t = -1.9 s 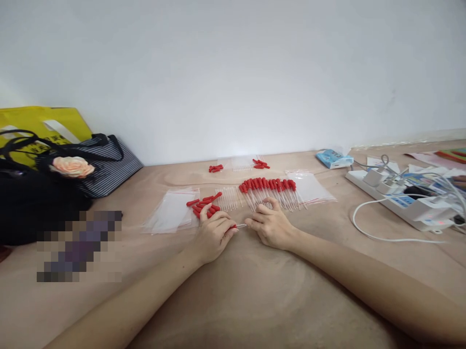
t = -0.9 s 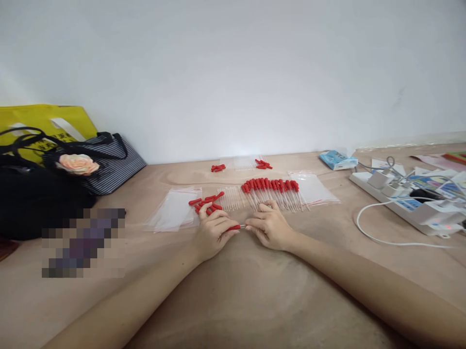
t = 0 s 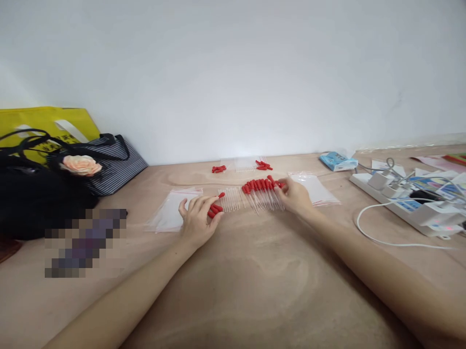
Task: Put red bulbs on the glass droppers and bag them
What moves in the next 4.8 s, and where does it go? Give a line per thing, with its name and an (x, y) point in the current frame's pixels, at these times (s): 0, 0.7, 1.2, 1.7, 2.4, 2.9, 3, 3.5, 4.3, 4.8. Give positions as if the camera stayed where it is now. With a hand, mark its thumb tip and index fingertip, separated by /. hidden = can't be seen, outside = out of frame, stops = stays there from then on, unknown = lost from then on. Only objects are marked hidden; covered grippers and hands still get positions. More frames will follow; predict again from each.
red rubber bulb: hidden hidden hidden (228, 207) (231, 232) (233, 223) (234, 224) (233, 226) (235, 238) (235, 237)
clear glass dropper tube: hidden hidden (239, 201) (246, 213) (249, 228) (250, 222) (249, 222) (245, 226) (247, 236) (246, 238)
left hand: (222, 213)/(221, 200) (218, 210)/(215, 205) (223, 196)/(225, 192) (226, 201)/(229, 199) (232, 232)/(235, 230) (231, 225)/(237, 223) (231, 226)/(237, 224) (236, 227)/(237, 230) (240, 237)/(239, 241) (241, 238)/(239, 243)
right hand: (277, 190)/(276, 189) (258, 190)/(260, 193) (243, 198)/(244, 196) (253, 217)/(256, 218) (257, 229)/(259, 229) (258, 222)/(253, 220) (257, 223)/(251, 219) (255, 230)/(245, 225) (254, 235)/(252, 237) (248, 238)/(249, 243)

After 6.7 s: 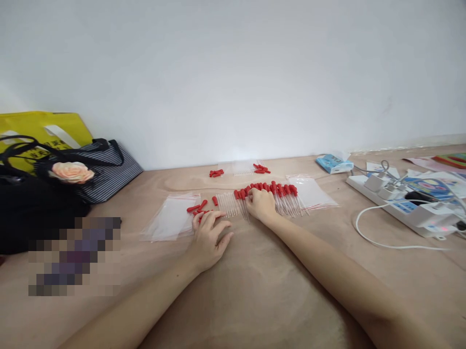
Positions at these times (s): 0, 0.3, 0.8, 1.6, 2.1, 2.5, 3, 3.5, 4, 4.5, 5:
red rubber bulb: (215, 201) (215, 201) (215, 201) (211, 202) (220, 207) (231, 235) (234, 230) (233, 229) (235, 239) (237, 238) (253, 194)
clear glass dropper tube: hidden hidden hidden (238, 204) (248, 234) (246, 237) (248, 226) (246, 230) (246, 237) (247, 237) (260, 204)
left hand: (228, 231)/(231, 228) (228, 230)/(229, 227) (215, 212)/(214, 211) (207, 199)/(212, 203) (220, 211)/(221, 211) (234, 236)/(237, 235) (231, 232)/(238, 229) (234, 231)/(238, 233) (238, 239)/(239, 243) (240, 239)/(241, 242) (228, 230)/(228, 220)
right hand: (250, 197)/(250, 196) (243, 202)/(245, 203) (238, 202)/(240, 203) (238, 206)/(242, 209) (262, 236)/(265, 237) (251, 238)/(257, 234) (256, 228)/(253, 229) (253, 234)/(245, 232) (253, 238)/(248, 239) (248, 239)/(246, 241) (261, 203)/(259, 202)

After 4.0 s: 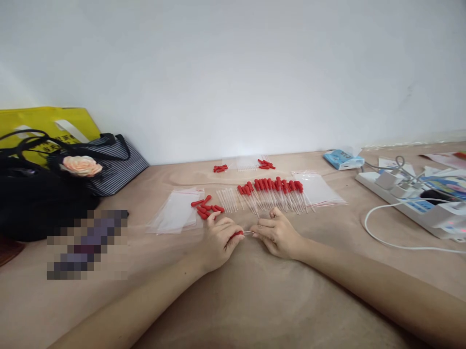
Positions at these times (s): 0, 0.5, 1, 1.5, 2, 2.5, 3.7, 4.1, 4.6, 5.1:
red rubber bulb: (238, 234) (240, 233) (257, 189) (256, 184) hidden hidden hidden hidden hidden hidden
clear glass dropper tube: (249, 232) (250, 232) (264, 200) (259, 197) hidden hidden hidden hidden hidden hidden
red rubber bulb: (196, 204) (196, 204) (196, 204) (196, 204) (195, 203) (194, 203) (240, 225) (236, 222) (239, 229) (240, 230)
clear glass dropper tube: hidden hidden hidden hidden (237, 200) (253, 209) (254, 223) (250, 221) (252, 228) (252, 230)
left hand: (241, 234)/(242, 238) (243, 234)/(244, 237) (231, 224)/(231, 214) (231, 225)/(232, 222) (206, 201)/(205, 199) (196, 200)/(196, 203) (239, 228)/(244, 226) (239, 224)/(241, 225) (242, 230)/(243, 233) (244, 233)/(244, 234)
right hand: (256, 233)/(251, 234) (251, 234)/(249, 236) (265, 199)/(263, 197) (257, 191)/(258, 192) (240, 199)/(242, 200) (260, 212)/(257, 213) (267, 224)/(263, 226) (266, 227)/(257, 228) (271, 228)/(260, 230) (264, 229)/(260, 233)

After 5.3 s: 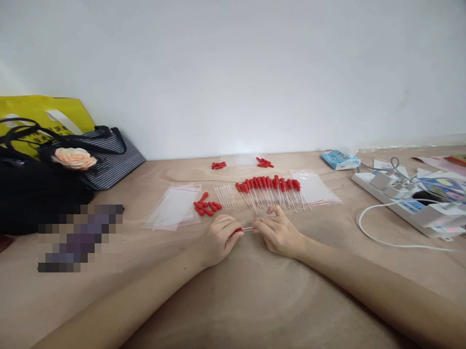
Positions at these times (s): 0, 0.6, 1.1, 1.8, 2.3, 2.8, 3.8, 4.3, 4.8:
red rubber bulb: (238, 230) (240, 211) (256, 181) hidden hidden hidden hidden hidden hidden
clear glass dropper tube: (248, 229) (253, 214) (260, 194) hidden hidden hidden hidden hidden hidden
red rubber bulb: (204, 197) (204, 197) (204, 197) (203, 196) (205, 197) (207, 211) (237, 230) (237, 222) (235, 223)
clear glass dropper tube: hidden hidden hidden (231, 196) (234, 199) (261, 214) (254, 221) (251, 220) (249, 223)
left hand: (242, 232)/(243, 234) (234, 220)/(237, 211) (232, 221)/(233, 220) (200, 197)/(203, 197) (206, 200)/(207, 200) (215, 217)/(215, 214) (244, 236)/(241, 225) (237, 225)/(240, 223) (239, 225)/(242, 224)
right hand: (260, 227)/(256, 233) (258, 216)/(258, 218) (258, 190)/(257, 187) (232, 194)/(236, 193) (236, 194)/(240, 195) (268, 220)/(272, 221) (263, 224)/(256, 221) (260, 221)/(254, 220) (259, 225)/(252, 223)

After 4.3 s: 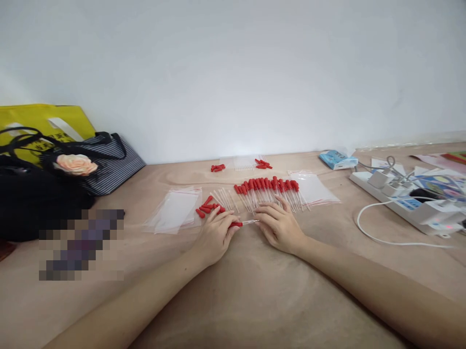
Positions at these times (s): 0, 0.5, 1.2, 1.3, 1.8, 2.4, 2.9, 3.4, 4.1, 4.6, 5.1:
red rubber bulb: (237, 224) (235, 225) (238, 229) (238, 230) (237, 230) (234, 227) (232, 222) (236, 189) stops
clear glass dropper tube: (250, 222) (248, 225) (249, 229) (248, 229) (248, 230) (247, 225) (245, 223) (241, 202) hidden hidden hidden
clear glass dropper tube: hidden hidden hidden hidden hidden hidden hidden hidden (231, 202) (241, 209) (251, 218)
left hand: (237, 227)/(239, 225) (238, 227)/(242, 226) (241, 232)/(246, 229) (241, 232)/(246, 229) (242, 232)/(245, 230) (238, 228)/(239, 228) (236, 223)/(237, 218) (215, 210)/(209, 204) (220, 200)/(219, 192) (227, 194)/(229, 197) unknown
right hand: (260, 223)/(254, 222) (258, 227)/(252, 225) (255, 231)/(251, 230) (254, 230)/(251, 231) (247, 229)/(246, 233) (253, 225)/(252, 227) (250, 226)/(252, 228) (240, 198)/(240, 194) (234, 205)/(238, 206) (246, 218)/(248, 221) (255, 226)/(262, 224)

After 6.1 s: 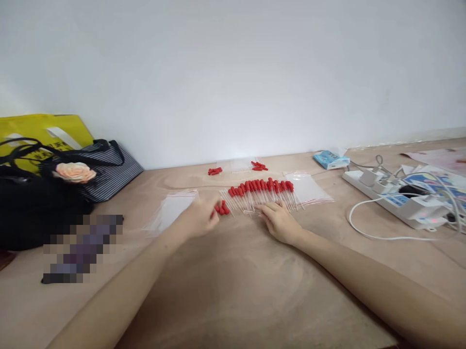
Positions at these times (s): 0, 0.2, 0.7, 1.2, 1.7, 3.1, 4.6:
red rubber bulb: (220, 221) (227, 229) (229, 228) (230, 229) (232, 232) (268, 181) hidden
clear glass dropper tube: (253, 213) (253, 214) (244, 226) (242, 227) (242, 230) (274, 195) hidden
left hand: (215, 213)/(219, 209) (227, 232)/(229, 234) (235, 231)/(235, 231) (234, 231)/(235, 233) (235, 233)/(235, 236) (228, 223)/(228, 209) unknown
right hand: (262, 215)/(255, 212) (262, 216)/(255, 216) (252, 227)/(250, 228) (254, 226)/(247, 229) (253, 227)/(248, 231) (272, 190)/(272, 188) (261, 223)/(264, 226)

